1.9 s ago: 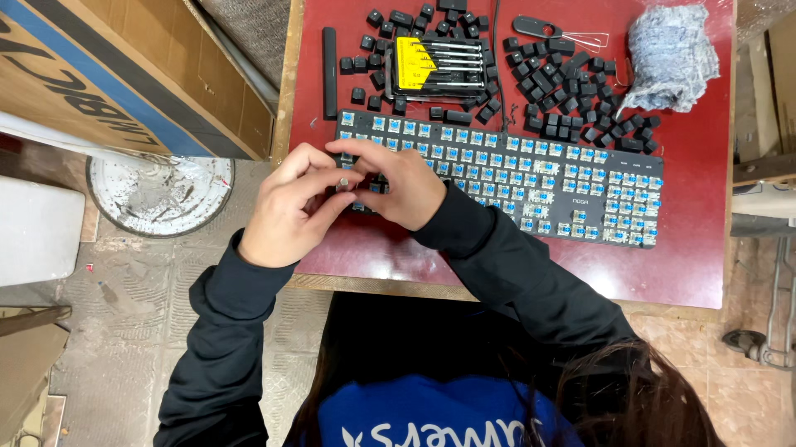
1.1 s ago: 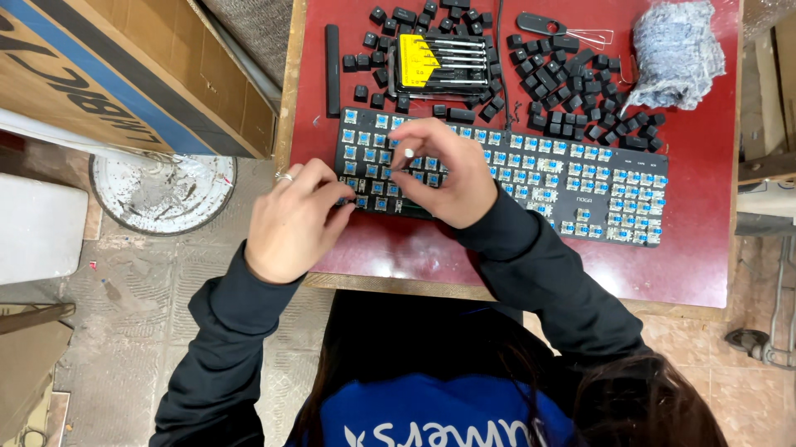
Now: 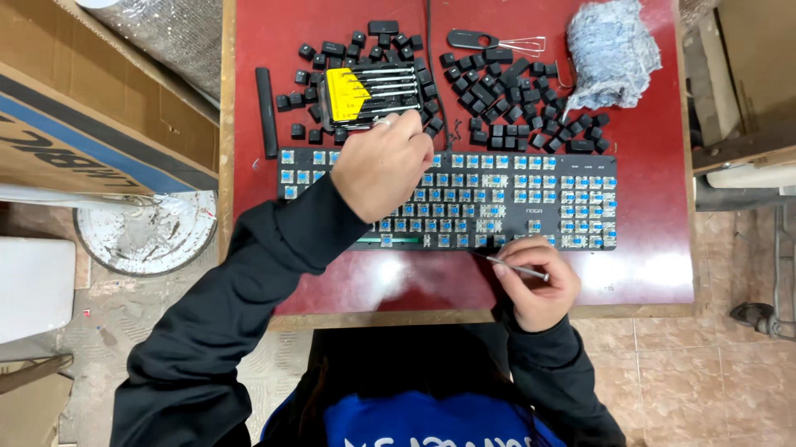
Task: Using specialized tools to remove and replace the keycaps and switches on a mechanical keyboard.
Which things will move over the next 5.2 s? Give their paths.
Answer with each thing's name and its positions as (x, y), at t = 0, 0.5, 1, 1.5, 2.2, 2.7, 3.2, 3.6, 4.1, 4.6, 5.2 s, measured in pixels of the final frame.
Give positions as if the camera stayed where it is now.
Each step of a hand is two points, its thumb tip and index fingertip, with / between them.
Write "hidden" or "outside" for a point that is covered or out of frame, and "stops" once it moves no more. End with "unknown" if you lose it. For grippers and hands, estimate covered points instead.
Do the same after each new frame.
small silver precision screwdriver: (519, 268) (505, 274) (513, 277) (654, 231) (652, 236) (654, 240) (655, 238) (662, 240) (663, 254) (653, 225) (475, 127)
left hand: (424, 159)/(417, 159) (448, 122)/(445, 122) (411, 143)/(385, 146) (284, 236)/(272, 198) (305, 261)/(280, 221) (324, 256)/(281, 210) (331, 247)/(290, 201) (320, 251)/(278, 211) (297, 270)/(289, 252) (282, 293)/(285, 281) (266, 285)/(273, 278)
right hand: (490, 263)/(506, 265) (489, 270)/(494, 270) (503, 277)/(498, 272) (621, 240)/(659, 212) (610, 241)/(647, 215) (611, 240)/(647, 217) (608, 243)/(647, 217) (610, 249)/(655, 220) (613, 252)/(661, 228) (620, 214)/(636, 199) (472, 129)/(460, 129)

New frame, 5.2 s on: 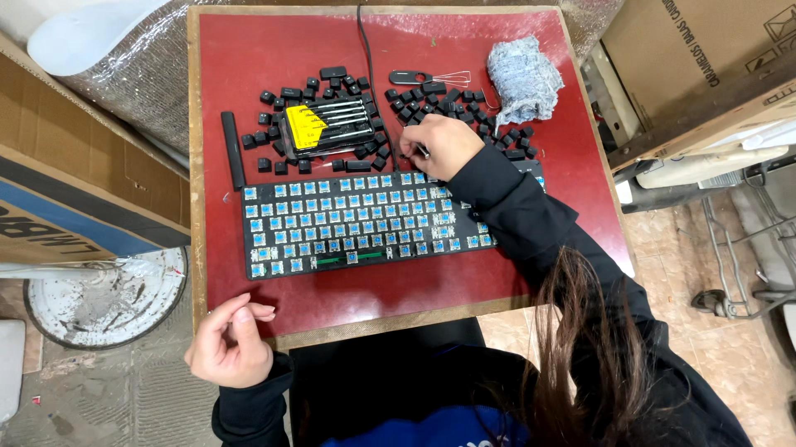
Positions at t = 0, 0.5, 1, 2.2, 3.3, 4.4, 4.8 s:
small silver precision screwdriver: (420, 149) (417, 151) (420, 154) (408, 149) (545, 133) (537, 143) (533, 145)
left hand: (239, 303)/(246, 296) (234, 303)/(213, 295) (239, 299)/(212, 289) (243, 300)/(216, 290) (239, 278)/(223, 266) (502, 241)/(506, 216) (494, 246)/(498, 219)
right hand: (419, 151)/(407, 152) (409, 165)/(404, 160) (415, 158)/(407, 156) (411, 144)/(398, 146) (526, 147)/(532, 147) (537, 162)/(532, 165) (532, 164)/(529, 165)

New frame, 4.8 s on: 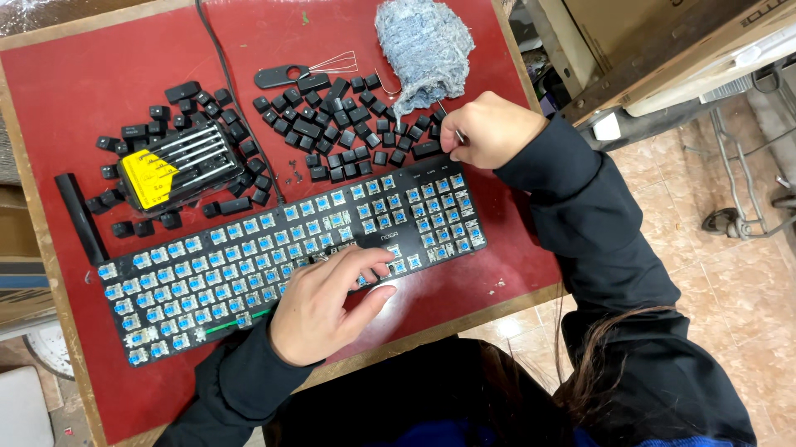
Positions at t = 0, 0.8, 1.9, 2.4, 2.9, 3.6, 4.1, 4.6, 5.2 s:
small silver precision screwdriver: (451, 125) (486, 120) (478, 131) (481, 129) (478, 133) (469, 128) (485, 133) (475, 132) (484, 135)
left hand: (387, 292)/(388, 256) (390, 249)/(392, 224) (428, 180)/(437, 166) (444, 160)/(457, 130) (444, 155)/(456, 129) (434, 131)/(461, 103) (486, 138)/(485, 92) (492, 141)/(481, 88) (485, 138)/(501, 84)
right hand: (454, 149)/(451, 151) (476, 124)/(460, 133) (473, 136)/(461, 146) (467, 139)/(459, 143) (466, 142)/(458, 146) (453, 145)/(475, 154) (454, 145)/(461, 143) (453, 155)/(453, 148) (461, 148)/(469, 150)

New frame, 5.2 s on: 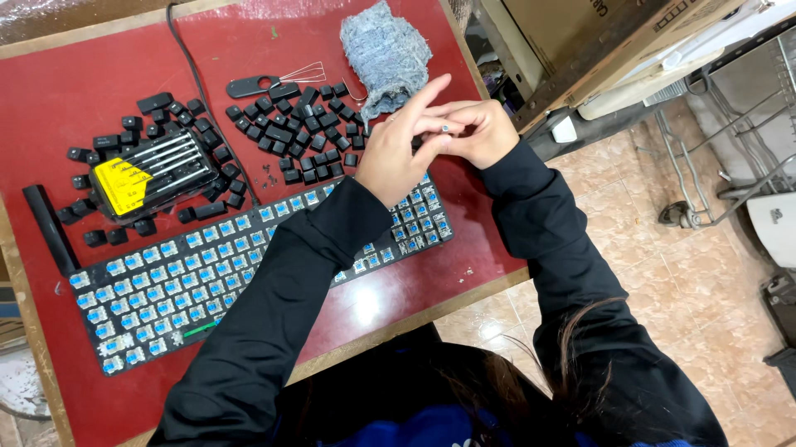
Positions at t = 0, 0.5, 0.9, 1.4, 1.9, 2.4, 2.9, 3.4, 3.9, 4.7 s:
small silver precision screwdriver: (443, 129) (445, 130) (434, 126) (446, 132) (440, 130) (434, 130) (439, 129) (442, 132) (417, 153) (273, 176)
left hand: (443, 131)/(453, 82) (440, 130)/(442, 84) (446, 133)/(434, 92) (448, 137)/(447, 126) (442, 136)/(437, 126) (446, 130)/(433, 104) (437, 131)/(436, 108) (441, 129)/(453, 92) (197, 154)/(178, 128) (110, 196)/(111, 185)
right hand: (424, 143)/(432, 145) (423, 148)/(418, 143) (415, 145)/(437, 151) (420, 150)/(439, 165) (416, 149)/(433, 163) (421, 138)/(435, 161) (424, 144)/(426, 152) (427, 142)/(432, 150) (400, 143)/(388, 143) (263, 184)/(258, 169)

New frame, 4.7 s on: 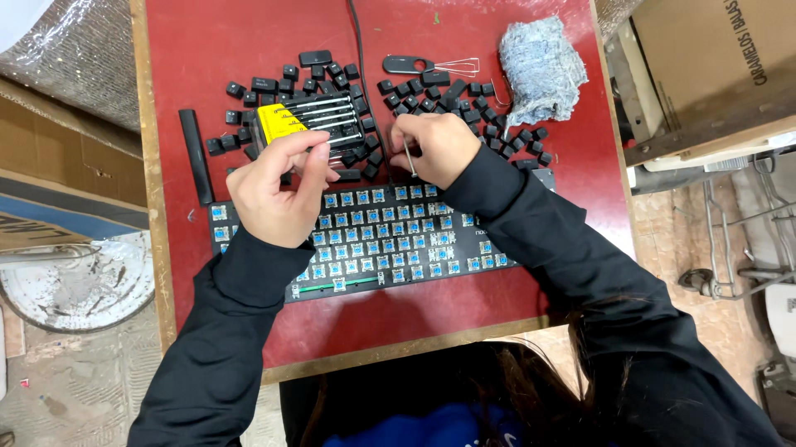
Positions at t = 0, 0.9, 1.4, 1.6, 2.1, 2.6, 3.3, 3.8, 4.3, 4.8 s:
small silver precision screwdriver: (409, 156) (394, 160) (469, 146) (531, 165) (574, 211) (555, 208) (545, 212) (554, 212) (588, 200) (603, 198)
left hand: (322, 144)/(327, 135) (330, 151)/(337, 145) (333, 153)/(338, 149) (333, 152)/(338, 148) (332, 149)/(335, 148) (333, 148)/(332, 144) (336, 149)/(337, 144) (487, 181)/(490, 180) (526, 195)/(528, 193) (543, 198)/(545, 198)
right hand: (394, 161)/(399, 146) (395, 152)/(396, 146) (450, 143)/(456, 132) (504, 167)/(514, 158) (553, 218)/(564, 207) (573, 202)/(546, 207) (546, 212)/(536, 203) (553, 208)/(546, 205) (573, 200)/(566, 196) (580, 212)/(575, 206)

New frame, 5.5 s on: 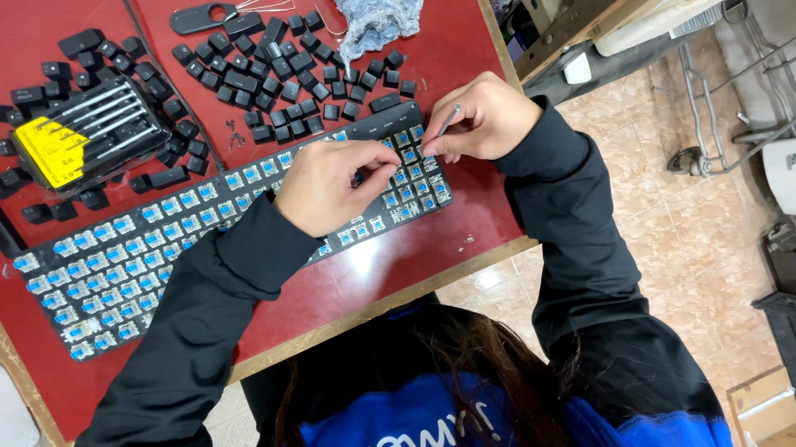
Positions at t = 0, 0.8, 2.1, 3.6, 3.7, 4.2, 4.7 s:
small silver precision screwdriver: (445, 124) (437, 117) (430, 131) (437, 133) (437, 135) (447, 138) (444, 127)
left hand: (393, 166)/(397, 164) (424, 139)/(425, 138) (436, 145)/(436, 133) (442, 142)/(441, 101) (441, 139)/(445, 103) (454, 145)/(445, 121) (433, 137)/(427, 113)
right hand: (422, 152)/(428, 151) (415, 155)/(423, 151) (412, 155)/(435, 153) (415, 156)/(433, 152) (412, 162)/(427, 154) (409, 167)/(420, 150) (424, 149)/(414, 119)

